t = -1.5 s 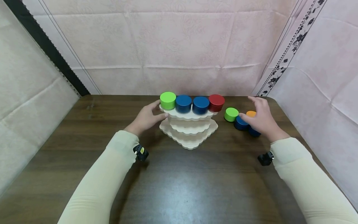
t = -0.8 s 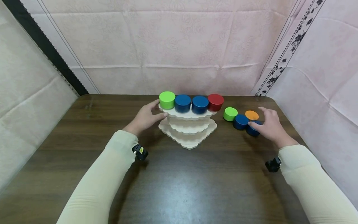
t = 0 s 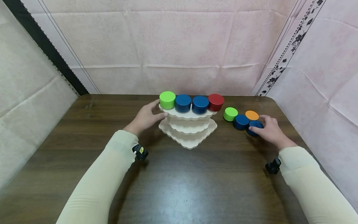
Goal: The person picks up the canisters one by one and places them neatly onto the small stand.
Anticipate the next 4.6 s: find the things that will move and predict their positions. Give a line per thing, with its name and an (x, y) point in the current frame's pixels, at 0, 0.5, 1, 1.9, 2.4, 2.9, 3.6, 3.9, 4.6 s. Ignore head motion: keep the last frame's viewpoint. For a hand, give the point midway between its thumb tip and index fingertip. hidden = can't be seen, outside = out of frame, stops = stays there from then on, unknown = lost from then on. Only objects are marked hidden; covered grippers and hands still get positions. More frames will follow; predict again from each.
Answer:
blue round canister: (255, 128) (255, 129) (255, 128) (253, 127) (244, 128) (232, 128) (216, 126) (213, 127) (209, 125)
right hand: (254, 121) (254, 124) (254, 127) (251, 124) (242, 126) (230, 126) (215, 125) (211, 125) (207, 123)

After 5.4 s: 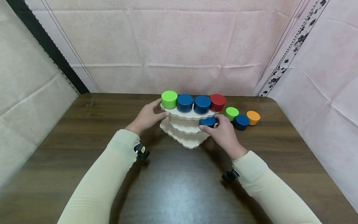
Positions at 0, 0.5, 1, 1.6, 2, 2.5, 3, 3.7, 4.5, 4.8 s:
right hand: (205, 121) (204, 121) (206, 122) (208, 122) (227, 118) (243, 115) (252, 116) (251, 116) (252, 118) (256, 118)

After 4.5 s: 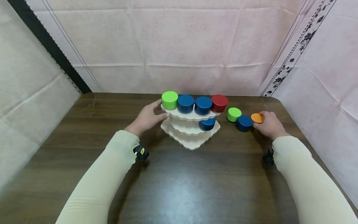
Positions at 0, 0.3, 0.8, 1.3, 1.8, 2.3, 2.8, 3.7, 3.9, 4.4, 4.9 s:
orange round canister: (257, 119) (261, 120) (265, 114) (253, 114) (235, 120) (213, 127) (199, 133) (191, 131) (190, 130) (188, 128) (188, 127)
right hand: (256, 119) (259, 119) (263, 112) (252, 112) (233, 119) (212, 128) (197, 133) (188, 131) (187, 131) stops

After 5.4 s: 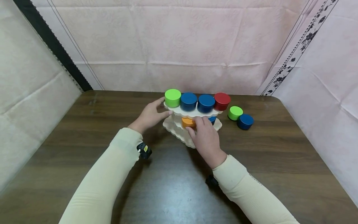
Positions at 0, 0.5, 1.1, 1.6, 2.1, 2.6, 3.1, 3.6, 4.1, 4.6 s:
right hand: (189, 125) (189, 125) (205, 124) (232, 118) (241, 118) (243, 117) (244, 119) (244, 120) (244, 122) (238, 124)

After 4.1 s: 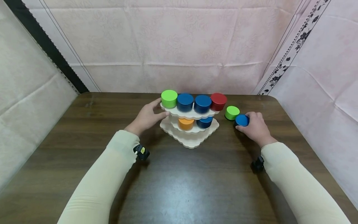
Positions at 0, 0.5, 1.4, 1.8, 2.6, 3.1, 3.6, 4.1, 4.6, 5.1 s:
blue round canister: (242, 121) (236, 124) (220, 132) (216, 133) (211, 133) (208, 133) (207, 134) stops
right hand: (240, 121) (234, 124) (219, 132) (215, 133) (209, 132) (207, 132) (206, 133) (204, 134) (207, 133) (225, 125)

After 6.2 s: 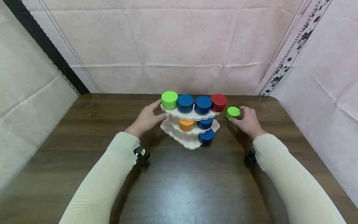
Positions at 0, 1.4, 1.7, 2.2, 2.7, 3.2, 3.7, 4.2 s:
lime green round canister: (233, 114) (232, 113) (233, 114) (236, 117) (232, 125) (223, 131) (213, 137) (199, 143)
right hand: (235, 113) (231, 113) (232, 113) (234, 117) (231, 123) (222, 130) (211, 137) (197, 143)

